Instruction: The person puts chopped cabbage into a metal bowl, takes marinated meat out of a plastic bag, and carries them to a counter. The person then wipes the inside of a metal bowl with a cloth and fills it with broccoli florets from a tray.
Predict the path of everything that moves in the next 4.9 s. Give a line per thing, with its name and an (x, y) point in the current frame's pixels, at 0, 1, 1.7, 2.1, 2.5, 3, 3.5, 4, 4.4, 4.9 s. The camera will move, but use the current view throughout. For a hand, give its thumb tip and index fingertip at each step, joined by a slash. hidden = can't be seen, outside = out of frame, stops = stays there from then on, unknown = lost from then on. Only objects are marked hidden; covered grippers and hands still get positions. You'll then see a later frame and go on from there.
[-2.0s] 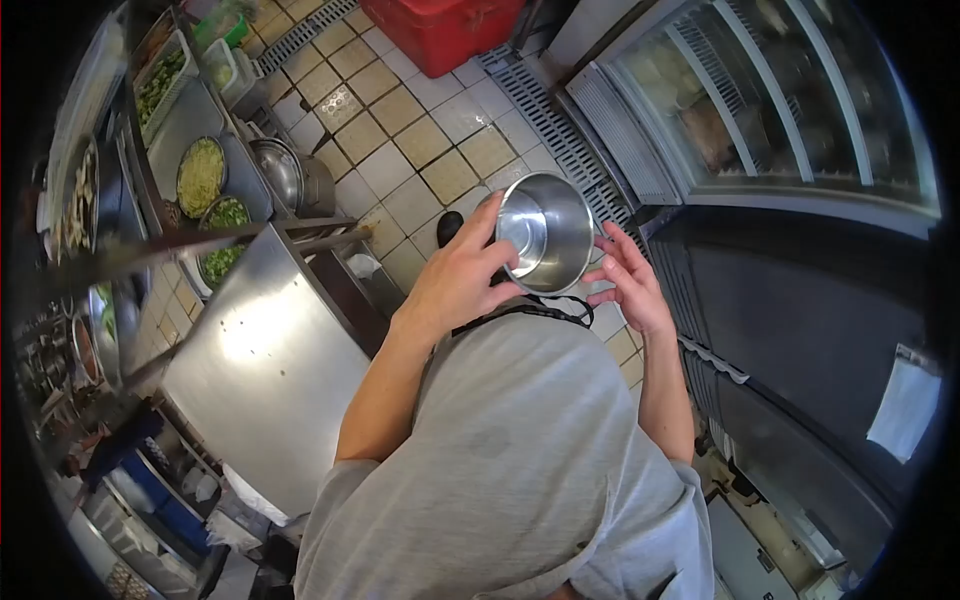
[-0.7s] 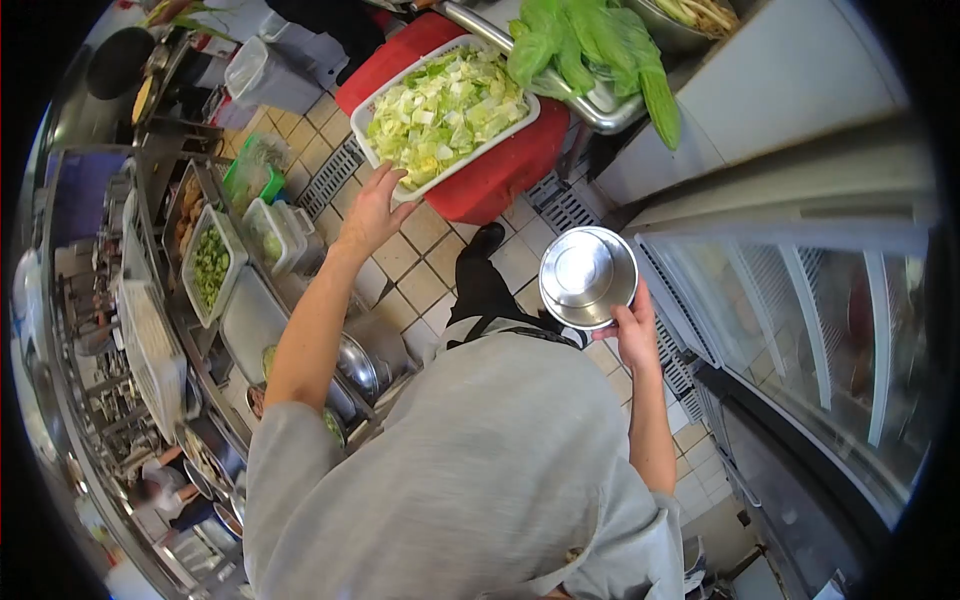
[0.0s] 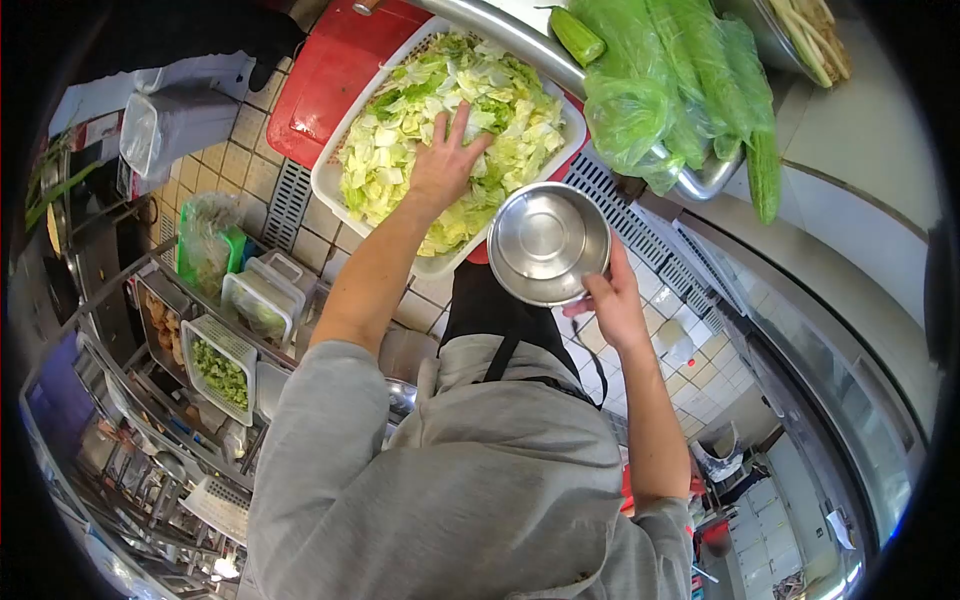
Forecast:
small metal bowl: (549, 243) (485, 182) (488, 196) (492, 205) (489, 197) (476, 189) (479, 190) (481, 190) (527, 199) (493, 186)
portion of chopped cabbage: (447, 157) (491, 193) (491, 199) (491, 201) (489, 194) (479, 187) (484, 189) (487, 185) (522, 195) (489, 183)
left hand: (461, 185)/(490, 137) (477, 209)/(491, 180) (478, 154)/(471, 101) (474, 129)/(499, 74) (443, 117)/(464, 85) (466, 207)/(488, 185) (480, 226)/(488, 169) (474, 210)/(475, 167) (429, 218)/(398, 145) (400, 186)/(408, 150)
right hand: (589, 279)/(599, 224) (513, 218)/(532, 169) (514, 229)/(533, 182) (519, 238)/(543, 195) (515, 235)/(538, 187) (502, 225)/(518, 177) (502, 219)/(526, 177) (506, 217)/(519, 177) (545, 235)/(551, 204) (515, 222)/(527, 187)

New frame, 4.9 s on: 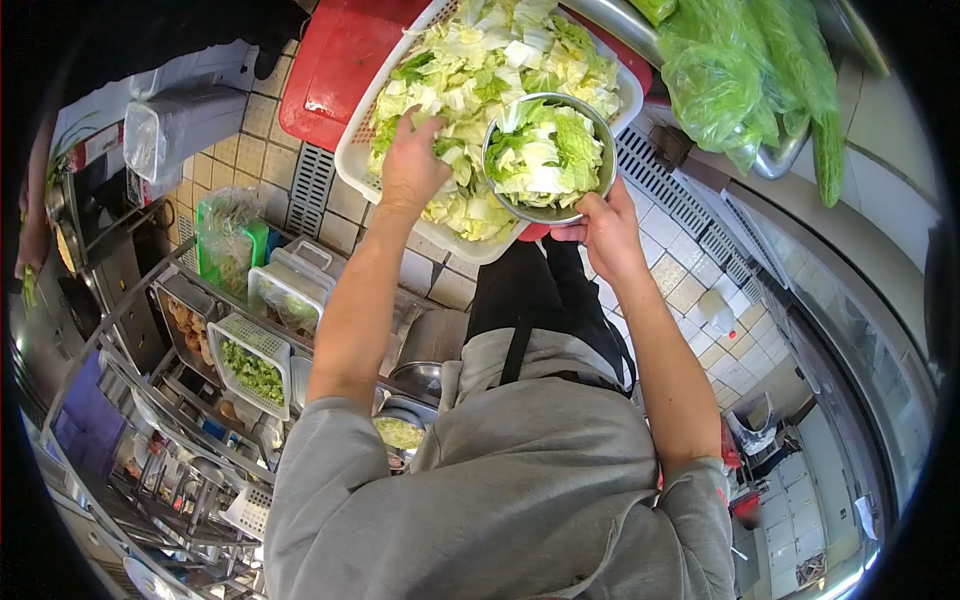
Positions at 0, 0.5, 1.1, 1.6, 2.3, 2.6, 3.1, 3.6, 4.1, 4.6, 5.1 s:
small metal bowl: (550, 159) (531, 158) (524, 154) (519, 149) (499, 183) (520, 181) (518, 195) (527, 231) (716, 403) (727, 502) (680, 524)
portion of chopped cabbage: (546, 156) (522, 154) (529, 151) (511, 144) (498, 177) (519, 175) (519, 182) (534, 221) (726, 409) (729, 485) (682, 511)
left hand: (439, 163)/(444, 121) (472, 166)/(489, 127) (528, 185)/(547, 128) (455, 129)/(415, 81) (429, 76)/(426, 64) (406, 180)/(381, 147) (465, 201)/(420, 151) (536, 247)/(531, 170) (691, 379)/(733, 289) (763, 463)/(786, 427) (728, 496)/(727, 471)
right hand: (580, 200)/(587, 159) (557, 191)/(577, 146) (555, 186)/(569, 140) (547, 175)/(557, 140) (548, 208)/(552, 150) (566, 215)/(568, 161) (562, 224)/(561, 164) (565, 232)/(575, 163) (690, 360)/(721, 293) (708, 457)/(733, 432) (666, 501)/(682, 486)

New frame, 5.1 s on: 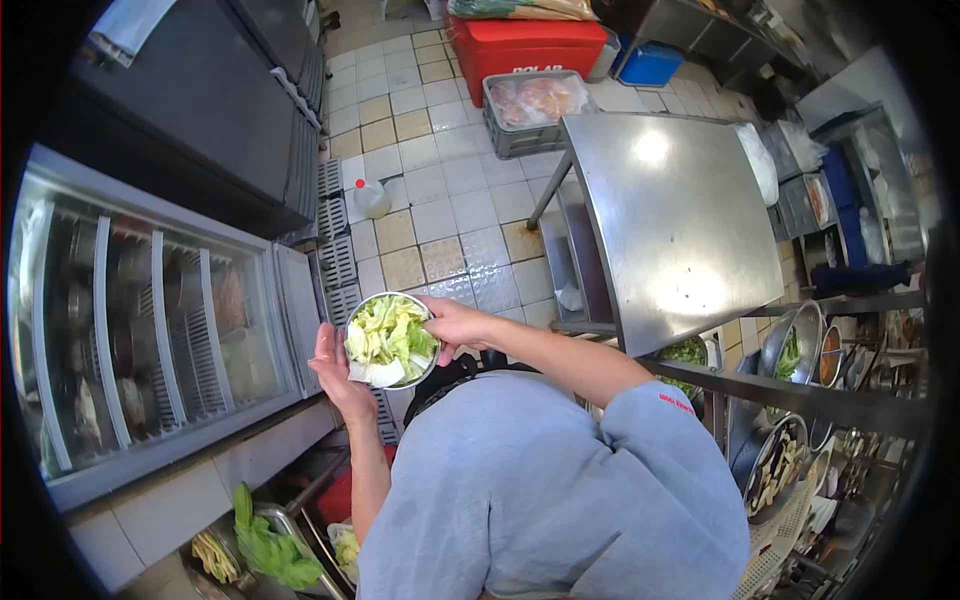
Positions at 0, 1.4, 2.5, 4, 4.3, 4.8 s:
small metal bowl: (391, 340) (659, 171) (676, 172) stops
portion of chopped cabbage: (390, 339) (671, 162) (691, 160) stops
right hand: (422, 331)/(400, 305) (676, 185)/(675, 182) (604, 111)/(608, 124) (607, 104)/(618, 100) (606, 114)/(614, 117) (610, 114)/(613, 117)

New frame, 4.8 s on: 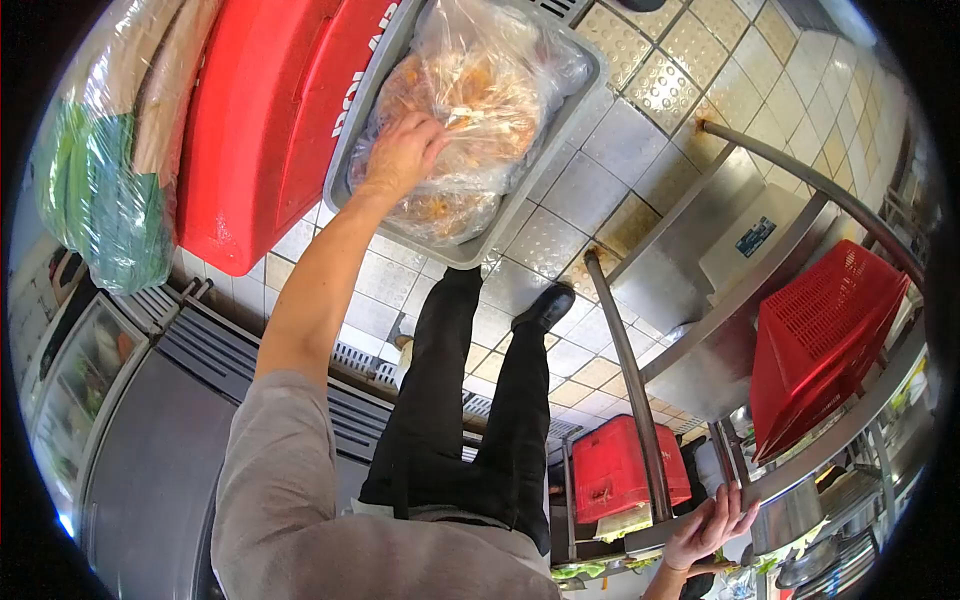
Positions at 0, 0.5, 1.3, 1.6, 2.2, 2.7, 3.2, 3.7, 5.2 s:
large clear plastic bag of meat: (470, 105) (469, 103) (457, 121) (468, 124) (471, 138) (455, 131) (449, 141) (446, 136) (456, 124)
left hand: (438, 140)/(436, 129) (411, 161)/(413, 153) (389, 267)/(386, 261) (454, 181)/(448, 163) (481, 197)/(491, 188) (476, 118)/(493, 86) (465, 154)/(467, 120) (437, 115)/(434, 119) (496, 59)/(480, 42)

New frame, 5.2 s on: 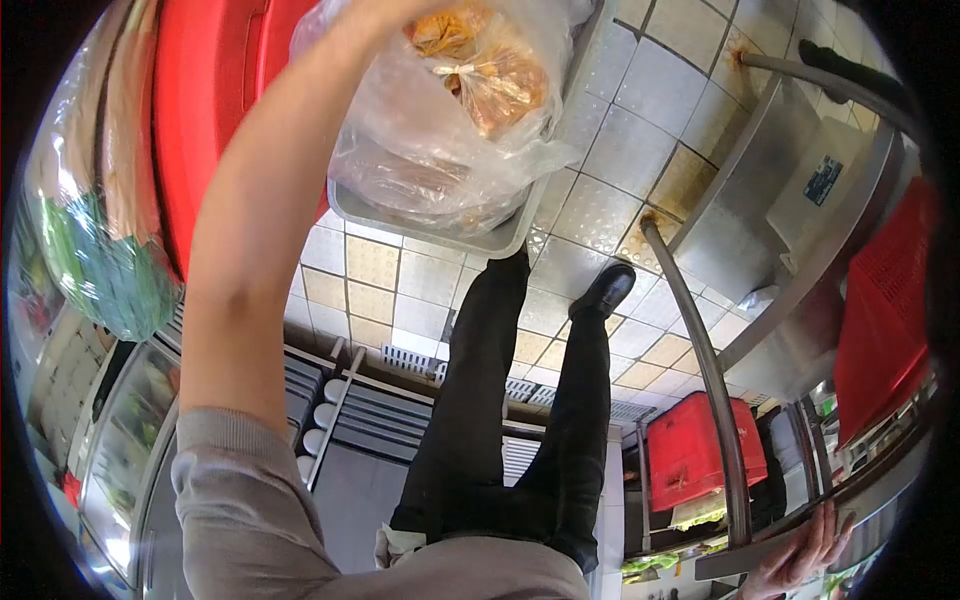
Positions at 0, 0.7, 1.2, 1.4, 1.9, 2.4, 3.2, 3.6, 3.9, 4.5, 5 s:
packet of orange marinated meat: (446, 30) (451, 117) (581, 308) (556, 264) (576, 264) (577, 273) (540, 235) (576, 241) (572, 236) (595, 244) (609, 209)
packet of orange marinated meat: hidden hidden hidden hidden hidden hidden (453, 142) (547, 291) (551, 295) (574, 293) (571, 253)
left hand: (468, 1)/outside (431, 107)/(434, 93) (545, 343)/(562, 316) (504, 265)/(517, 226) (435, 60)/(454, 38) (488, 73)/(476, 65) (403, 105)/(414, 102) (526, 248)/(539, 195) (454, 54)/(464, 45) (500, 72)/(478, 76) (345, 72)/(405, 112)
right hand: (809, 536)/(822, 504) (811, 535)/(833, 504) (620, 286)/(612, 221) (594, 228)/(573, 189) (619, 232)/(571, 202) (614, 244)/(575, 218) (595, 207)/(546, 175) (567, 282)/(552, 217) (585, 290)/(549, 207) (606, 290)/(579, 225) (609, 243)/(593, 191)

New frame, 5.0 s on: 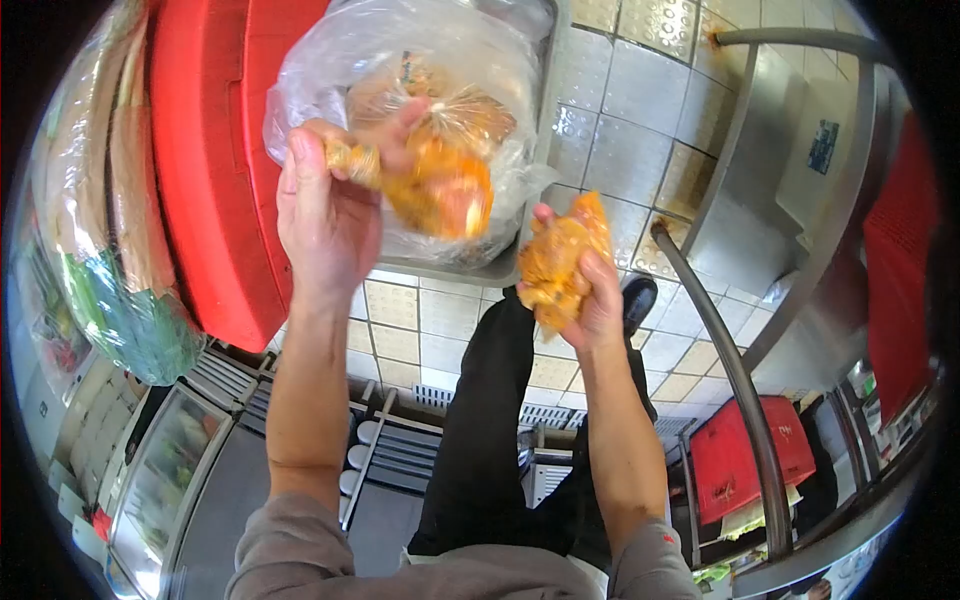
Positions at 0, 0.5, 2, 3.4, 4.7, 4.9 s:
large clear plastic bag of meat: (413, 108) (413, 108) (427, 128) (418, 118) (399, 135) (402, 137)
packet of orange marinated meat: (588, 217) (573, 233) (582, 224) hidden hidden hidden
packet of orange marinated meat: (555, 270) (557, 331) (563, 315) hidden hidden hidden
packet of orange marinated meat: (435, 186) (562, 286) (564, 274) hidden hidden hidden
packet of orange marinated meat: hidden hidden (490, 211) (596, 337) (596, 350) (596, 348)
packet of orange marinated meat: hidden hidden hidden hidden (472, 162) (486, 131)
left hand: (287, 133)/(346, 158) (541, 248)/(560, 214) (442, 228)/(445, 200) (466, 91)/(461, 84) (432, 133)/(427, 104) (483, 158)/(485, 130)
right hand: (589, 253)/(572, 202) (581, 301)/(566, 214) (599, 282)/(569, 217) (644, 344)/(583, 270) (634, 354)/(584, 282) (635, 353)/(583, 283)

